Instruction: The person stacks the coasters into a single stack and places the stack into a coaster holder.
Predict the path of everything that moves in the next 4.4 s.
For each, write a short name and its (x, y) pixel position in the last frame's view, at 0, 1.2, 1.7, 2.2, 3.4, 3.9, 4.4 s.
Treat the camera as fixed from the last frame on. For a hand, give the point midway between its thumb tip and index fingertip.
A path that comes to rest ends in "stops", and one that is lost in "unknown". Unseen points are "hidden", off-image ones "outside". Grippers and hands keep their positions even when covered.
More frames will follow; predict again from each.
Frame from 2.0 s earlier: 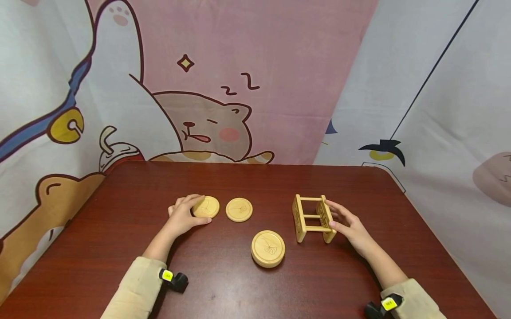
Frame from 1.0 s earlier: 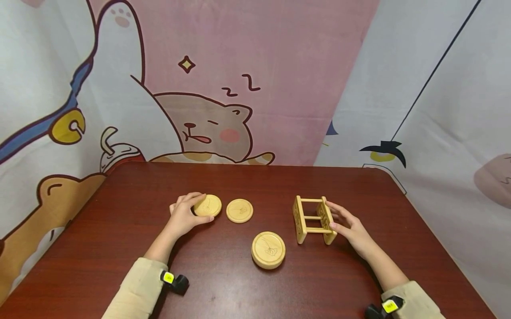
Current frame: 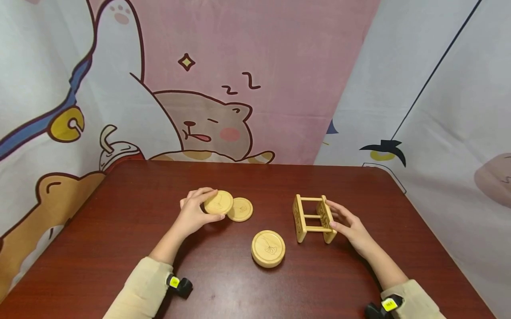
round wooden coaster: (219, 204) (236, 211) (245, 217) (253, 224) (266, 241) (268, 244) (269, 244)
left hand: (226, 204) (244, 213) (253, 220) (260, 228) (274, 244) stops

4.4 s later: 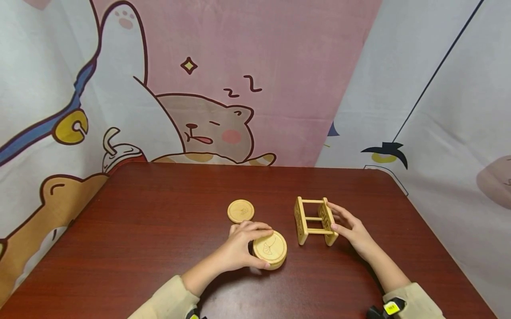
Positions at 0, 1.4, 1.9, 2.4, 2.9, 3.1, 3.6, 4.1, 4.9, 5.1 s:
left hand: (277, 250) (261, 225) (253, 215) (249, 212) stops

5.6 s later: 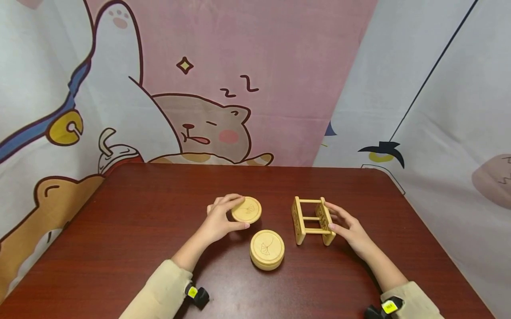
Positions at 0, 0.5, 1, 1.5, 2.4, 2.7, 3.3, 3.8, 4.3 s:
round wooden coaster: (247, 210) (252, 214) (258, 218) (261, 225) (266, 239) (268, 241) stops
left hand: (253, 212) (258, 216) (264, 220) (266, 228) (272, 242) (273, 245) (274, 248) stops

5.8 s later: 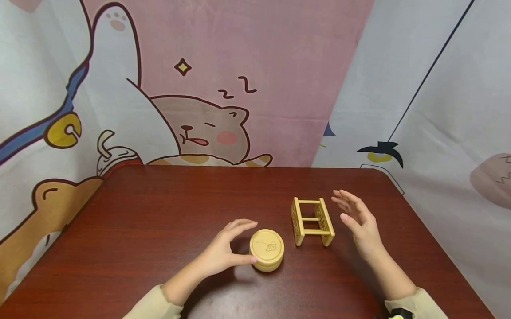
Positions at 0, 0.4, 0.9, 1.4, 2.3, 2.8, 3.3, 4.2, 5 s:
right hand: (346, 203) (337, 210) (316, 226) (300, 241) (283, 255) (281, 255) (278, 255) stops

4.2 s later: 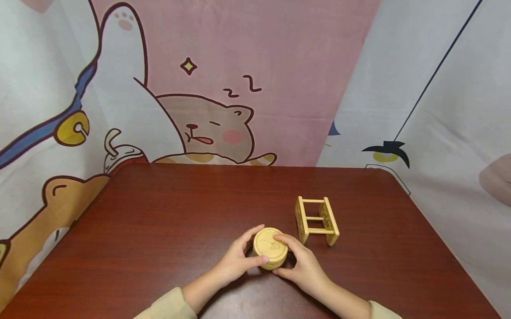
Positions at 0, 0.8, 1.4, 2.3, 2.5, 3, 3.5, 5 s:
right hand: (279, 256) (279, 256) (281, 255) (280, 254) (280, 253) (278, 251) (279, 247) (279, 246)

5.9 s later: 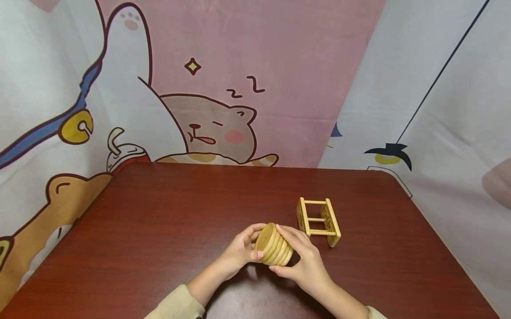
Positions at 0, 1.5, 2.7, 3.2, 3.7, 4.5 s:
left hand: (272, 242) (275, 243) (276, 243) (278, 242) (280, 241) (282, 243)

